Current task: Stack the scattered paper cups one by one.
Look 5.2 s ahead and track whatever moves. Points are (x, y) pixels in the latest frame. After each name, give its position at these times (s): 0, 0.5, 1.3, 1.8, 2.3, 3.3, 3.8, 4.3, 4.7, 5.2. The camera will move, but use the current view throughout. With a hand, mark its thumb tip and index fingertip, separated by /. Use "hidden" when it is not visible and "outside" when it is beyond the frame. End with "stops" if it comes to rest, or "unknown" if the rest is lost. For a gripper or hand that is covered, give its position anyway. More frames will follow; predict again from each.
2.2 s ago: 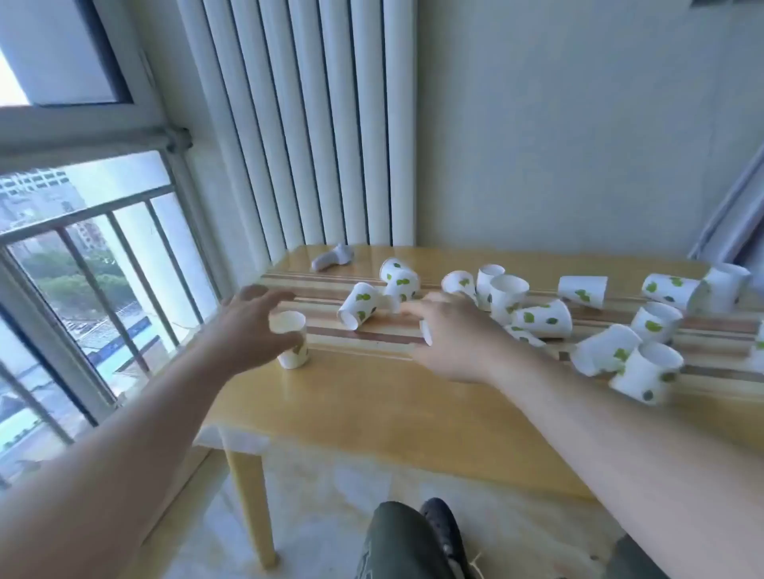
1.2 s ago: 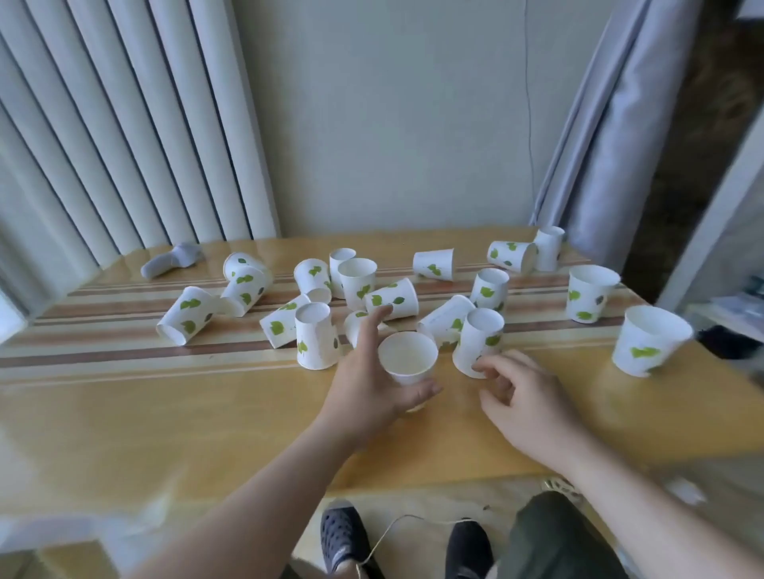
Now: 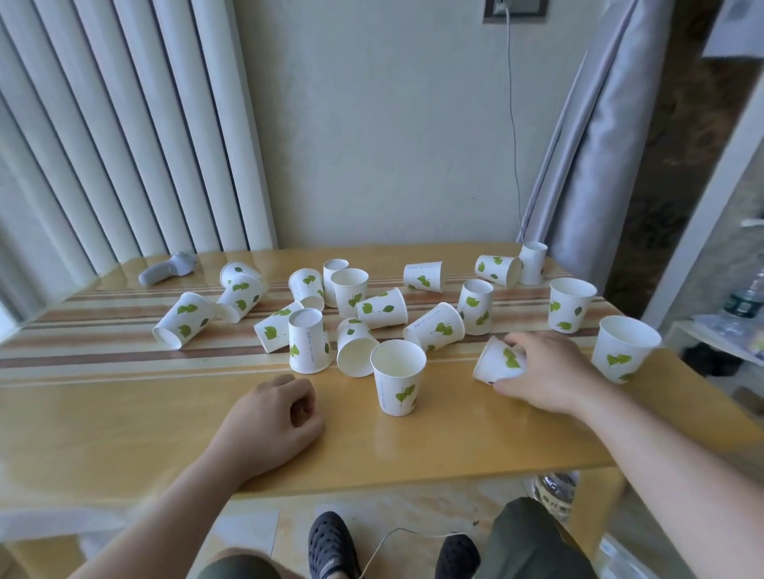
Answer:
white paper cup with green leaves: (398, 377) (398, 377) (432, 374) (434, 382) (365, 363) (365, 367) (389, 353) stops
white paper cup with green leaves: (501, 362) (408, 332) hidden hidden hidden hidden hidden hidden hidden hidden
white paper cup with green leaves: (356, 347) (356, 347) (374, 294) (430, 336) hidden hidden hidden hidden hidden hidden
white paper cup with green leaves: (434, 327) (434, 327) (434, 327) (434, 327) (434, 329) (390, 321) hidden hidden hidden hidden
white paper cup with green leaves: (308, 340) (308, 340) (308, 340) (308, 340) (308, 340) (308, 340) (308, 340) (313, 340) (344, 272) hidden
left hand: (319, 420)/(305, 418) (318, 420)/(307, 418) (386, 317)/(368, 269) (445, 374)/(412, 309) (378, 384)/(362, 364) (381, 390)/(369, 356) (347, 394)/(349, 382) (328, 342)/(317, 304) (375, 292)/(365, 273) (351, 333)/(324, 290)
right hand: (491, 385)/(500, 345) (400, 359)/(414, 302) (423, 391)/(431, 346) (416, 385)/(431, 345) (438, 331)/(448, 316) (365, 334)/(396, 275) (376, 370)/(389, 338) stops

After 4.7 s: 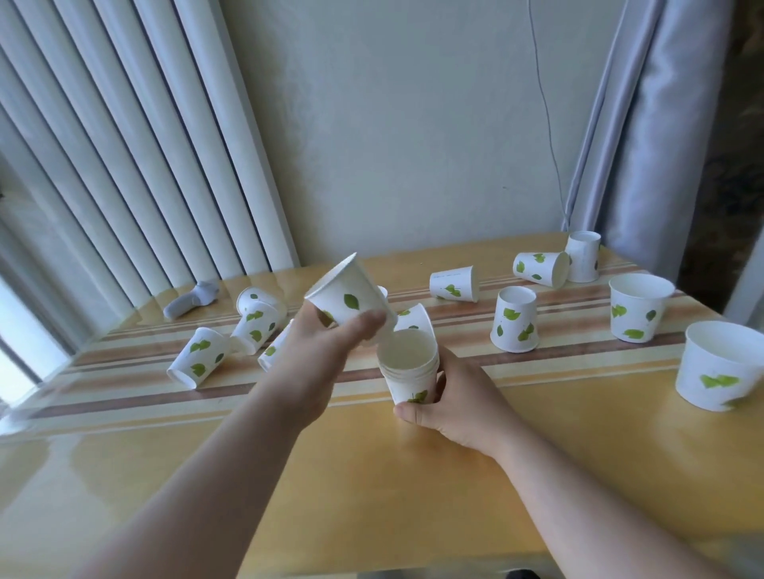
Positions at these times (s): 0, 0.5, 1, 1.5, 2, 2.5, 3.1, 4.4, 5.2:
white paper cup with green leaves: (409, 383) (412, 383) (410, 383) (413, 386) (454, 359) (445, 364) (444, 371) (347, 371) (347, 364)
white paper cup with green leaves: (275, 350) (275, 350) (295, 341) (397, 324) hidden hidden hidden hidden hidden
white paper cup with green leaves: (413, 320) (413, 320) (413, 320) (413, 320) (413, 320) (410, 323) (433, 319) hidden hidden
white paper cup with green leaves: (198, 357) (198, 357) (198, 357) (198, 357) (198, 357) (198, 357) (198, 357) (287, 279) hidden
left hand: (385, 322)/(375, 297) (367, 367)/(334, 317) (312, 353)/(272, 303) (420, 352)/(388, 286) (375, 345)/(371, 309) (415, 349)/(417, 310) (450, 331)/(418, 292) (313, 306)/(268, 274) (262, 329)/(232, 302)
right hand: (395, 411)/(407, 365) (397, 411)/(409, 366) (397, 410)/(408, 363) (394, 410)/(406, 361) (437, 376)/(456, 355) (426, 384)/(445, 350) (427, 386)/(443, 351) (328, 390)/(347, 355) (332, 388)/(350, 359)

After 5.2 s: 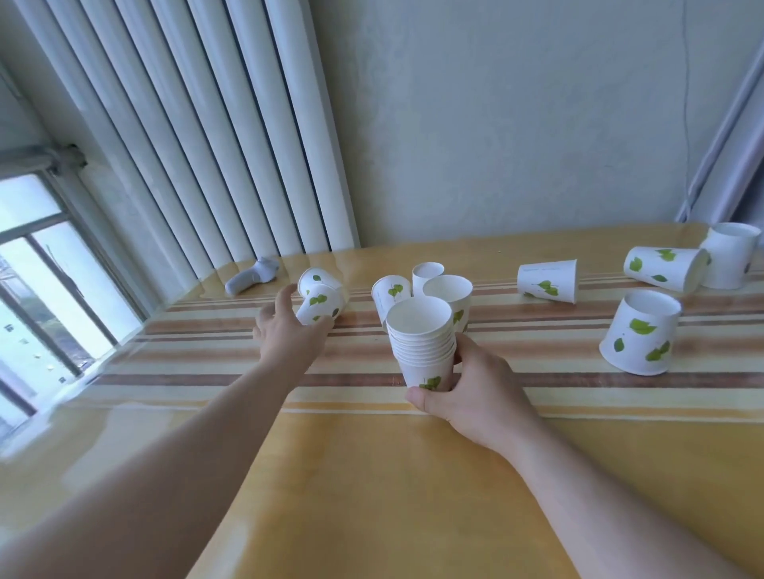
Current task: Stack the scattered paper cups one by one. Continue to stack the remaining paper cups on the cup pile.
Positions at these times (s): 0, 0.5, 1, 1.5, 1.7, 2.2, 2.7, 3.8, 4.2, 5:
white paper cup with green leaves: (426, 369) (424, 369) (427, 371) (427, 371) (404, 366) (370, 350) (372, 348) (352, 329) (358, 332) (371, 342)
white paper cup with green leaves: (319, 307) (309, 299) (397, 294) hidden hidden hidden hidden hidden hidden hidden
white paper cup with green leaves: (450, 300) (450, 300) (450, 300) (450, 300) (450, 300) (441, 307) (491, 275) hidden hidden hidden
white paper cup with green leaves: (427, 276) (427, 276) (427, 276) (427, 276) (427, 276) (427, 276) (427, 276) (427, 276) (446, 294) (468, 319)
left hand: (327, 317)/(296, 284) (331, 314)/(307, 290) (420, 333)/(420, 296) (438, 388)/(422, 351) (423, 382)/(402, 337) (386, 369)/(374, 335) (385, 374)/(378, 332) (374, 342)/(355, 322) (382, 344)/(362, 319) (395, 360)/(376, 333)
right hand: (408, 396)/(429, 362) (407, 392)/(427, 357) (408, 390)/(425, 349) (410, 398)/(425, 353) (458, 404)/(430, 351) (419, 321)/(477, 253) (487, 262)/(489, 265) (420, 294)/(459, 248) (442, 291)/(448, 252) (454, 339)/(478, 287)

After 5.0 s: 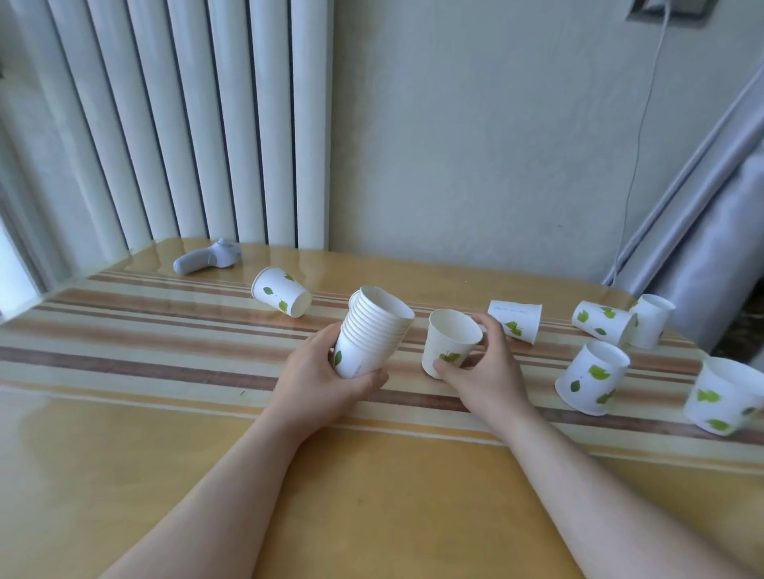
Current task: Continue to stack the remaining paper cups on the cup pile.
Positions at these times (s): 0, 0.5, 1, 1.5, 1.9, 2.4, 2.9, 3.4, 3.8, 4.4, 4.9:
white paper cup with green leaves: (358, 353) (361, 357) (372, 367) (448, 362) (446, 355) stops
white paper cup with green leaves: (450, 343) (424, 286) hidden hidden hidden hidden hidden hidden hidden hidden hidden
white paper cup with green leaves: (372, 307) (372, 307) (372, 307) (372, 307) (378, 301) (466, 275) hidden hidden hidden hidden hidden
white paper cup with green leaves: (281, 291) (281, 291) (281, 291) (281, 291) (281, 291) (281, 291) (281, 291) (260, 291) (359, 300) (369, 334) (439, 254)
left hand: (381, 375)/(365, 345) (385, 381)/(370, 341) (401, 398)/(379, 331) (364, 319)/(346, 323) (389, 304)/(353, 273) (471, 307)/(444, 249) (318, 287)/(314, 262) (288, 318)/(283, 283) (366, 295)/(346, 296) (388, 344)/(368, 325) (472, 282)/(440, 252)
right hand: (436, 361)/(465, 315) (414, 308)/(435, 271) (369, 379)/(383, 336) (439, 360)/(458, 311) (436, 364)/(446, 333) (433, 363)/(441, 324) (432, 365)/(441, 330) (429, 364)/(441, 333) (429, 363)/(440, 330) stops

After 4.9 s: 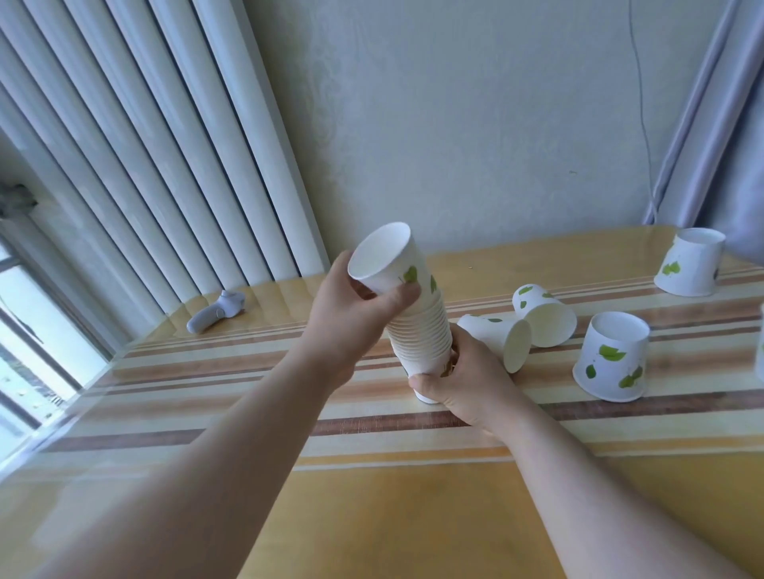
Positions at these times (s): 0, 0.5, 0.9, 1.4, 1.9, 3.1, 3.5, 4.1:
white paper cup with green leaves: (427, 369) (404, 378) (373, 381) (377, 373) (380, 368) (379, 369) (381, 371) (388, 372)
white paper cup with green leaves: (498, 340) (498, 340) (476, 342) (464, 319) (449, 316) hidden hidden hidden
white paper cup with green leaves: (543, 315) (543, 315) (543, 315) hidden hidden (505, 276) (468, 293) (456, 294)
left hand: (416, 292)/(387, 263) (424, 384)/(405, 350) (391, 370)/(374, 349) (399, 386)/(379, 351) (397, 389)/(385, 334) (406, 385)/(385, 339) (410, 390)/(391, 338) (415, 393)/(397, 339)
right hand: (412, 379)/(420, 336) (394, 397)/(402, 348) (476, 330)/(495, 288) (470, 349)/(481, 292) (452, 324)/(468, 280) (495, 283)/(518, 270) (463, 299)/(476, 263) (433, 308)/(483, 248)

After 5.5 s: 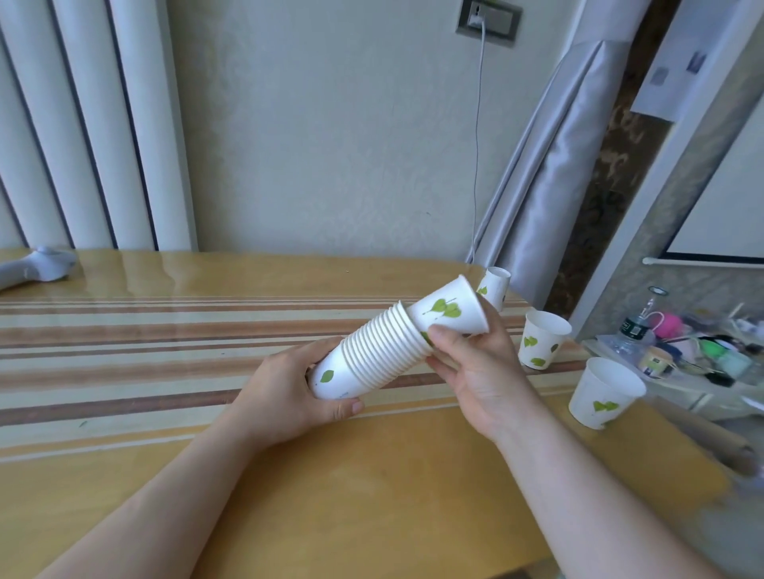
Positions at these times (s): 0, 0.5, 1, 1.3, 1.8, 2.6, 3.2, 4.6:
white paper cup with green leaves: (337, 375) (379, 384) (459, 375) (449, 362) (448, 364) (440, 358) (443, 357) (409, 339)
white paper cup with green leaves: (449, 313) (457, 328) hidden hidden hidden hidden hidden hidden
white paper cup with green leaves: (604, 393) (604, 393) (592, 388) (587, 360) (532, 306) hidden hidden hidden
white paper cup with green leaves: (542, 339) (542, 339) (542, 339) (542, 339) (541, 336) (540, 332) (538, 281) hidden
left hand: (362, 411)/(361, 350) (408, 418)/(391, 370) (483, 401)/(472, 357) (473, 382)/(458, 334) (470, 380)/(456, 330) (467, 373)/(444, 327) (469, 373)/(449, 328) (433, 355)/(418, 315)
right hand: (425, 335)/(446, 298) (503, 359)/(534, 306) (586, 401)/(615, 361) (591, 356)/(613, 347) (530, 309)/(548, 284) (523, 337)/(552, 310) (541, 279)/(530, 268) (468, 285)/(494, 259)

